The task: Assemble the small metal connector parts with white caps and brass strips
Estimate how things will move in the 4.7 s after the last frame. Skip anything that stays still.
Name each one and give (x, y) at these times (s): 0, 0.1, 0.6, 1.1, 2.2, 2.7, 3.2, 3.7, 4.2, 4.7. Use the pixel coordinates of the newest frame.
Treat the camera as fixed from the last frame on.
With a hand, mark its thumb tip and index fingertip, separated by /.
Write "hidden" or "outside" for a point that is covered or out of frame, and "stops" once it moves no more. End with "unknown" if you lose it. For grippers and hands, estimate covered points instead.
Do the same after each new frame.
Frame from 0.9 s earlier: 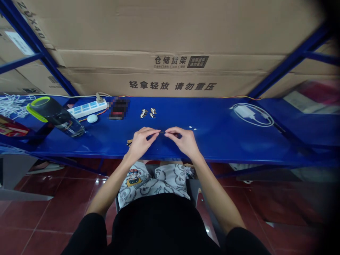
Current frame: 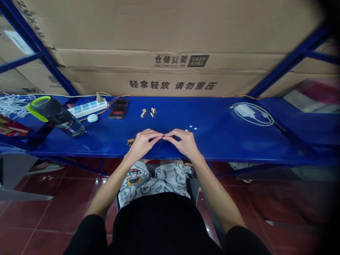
left hand: (162, 137)/(165, 136) (163, 137)/(165, 135) (162, 137)/(163, 133) (155, 134)/(159, 132) (154, 135)/(158, 130) (154, 135)/(159, 130) (154, 135)/(159, 130) (154, 135)/(158, 130) (155, 135)/(158, 130) (142, 134)/(142, 135)
right hand: (165, 137)/(165, 138) (165, 137)/(164, 138) (165, 137)/(161, 136) (162, 139)/(162, 141) (166, 135)/(160, 129) (166, 135)/(160, 129) (166, 135)/(160, 129) (166, 135)/(160, 129) (166, 135)/(160, 129) (180, 139)/(177, 132)

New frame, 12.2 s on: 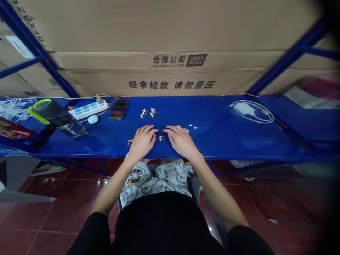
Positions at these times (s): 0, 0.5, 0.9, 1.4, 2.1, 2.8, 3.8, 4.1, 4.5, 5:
brass connector pin: hidden hidden hidden hidden (140, 141) (141, 136) (159, 134) stops
small white cap: hidden hidden hidden hidden hidden (188, 127) (162, 132) stops
left hand: (154, 134)/(158, 131) (128, 113)/(123, 105) (128, 113)/(122, 103) (125, 120)/(126, 120) (141, 140)/(141, 139) (139, 136)/(140, 137) (156, 134)/(157, 135) stops
right hand: (169, 135)/(162, 131) (170, 135)/(163, 131) (170, 135)/(162, 131) (170, 135)/(162, 131) (170, 135)/(162, 131) (190, 128)/(187, 127) (164, 133)/(163, 131) (163, 134)/(162, 133) (163, 135)/(162, 132) (164, 135)/(159, 132)

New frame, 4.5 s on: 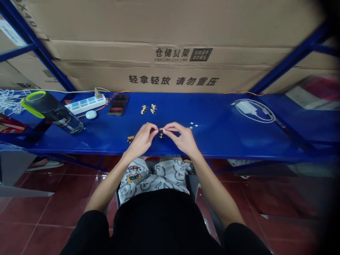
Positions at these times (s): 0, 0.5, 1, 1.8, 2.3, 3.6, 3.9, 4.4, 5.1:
right hand: (164, 132)/(163, 129) (165, 132)/(160, 129) (165, 132)/(159, 129) (164, 132)/(161, 132) (165, 130)/(164, 131) (172, 130)/(165, 127) stops

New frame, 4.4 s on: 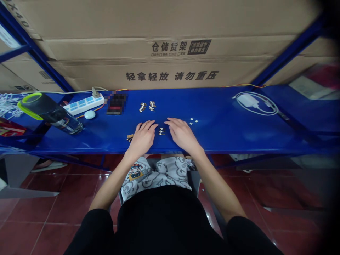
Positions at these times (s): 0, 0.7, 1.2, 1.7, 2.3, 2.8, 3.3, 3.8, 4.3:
brass connector pin: hidden hidden hidden hidden (138, 138) (139, 137) (157, 127) (161, 129) (162, 130)
small white cap: hidden hidden hidden (186, 126) (186, 126) (183, 125) (161, 129) (164, 132) (165, 133)
left hand: (153, 130)/(158, 124) (153, 130)/(158, 124) (153, 131)/(158, 124) (155, 130)/(160, 127) (137, 137)/(137, 133) (137, 136)/(138, 137) (156, 127)/(156, 128) (160, 128)/(162, 130) (162, 130)/(162, 131)
right hand: (172, 127)/(163, 122) (171, 127)/(164, 122) (170, 127)/(164, 123) (194, 125)/(190, 122) (188, 127)/(187, 127) (184, 124)/(183, 126) (162, 130)/(160, 129) (165, 133)/(166, 130) (166, 133)/(165, 129)

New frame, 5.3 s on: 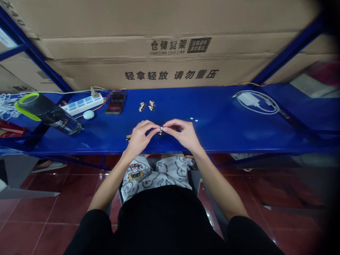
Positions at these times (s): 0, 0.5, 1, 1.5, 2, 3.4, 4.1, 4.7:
left hand: (161, 130)/(161, 129) (159, 129)/(160, 129) (155, 129)/(157, 125) stops
right hand: (163, 129)/(164, 128) (163, 129)/(163, 130) (168, 124)/(166, 125) (167, 126)/(164, 126) (174, 126)/(166, 121) stops

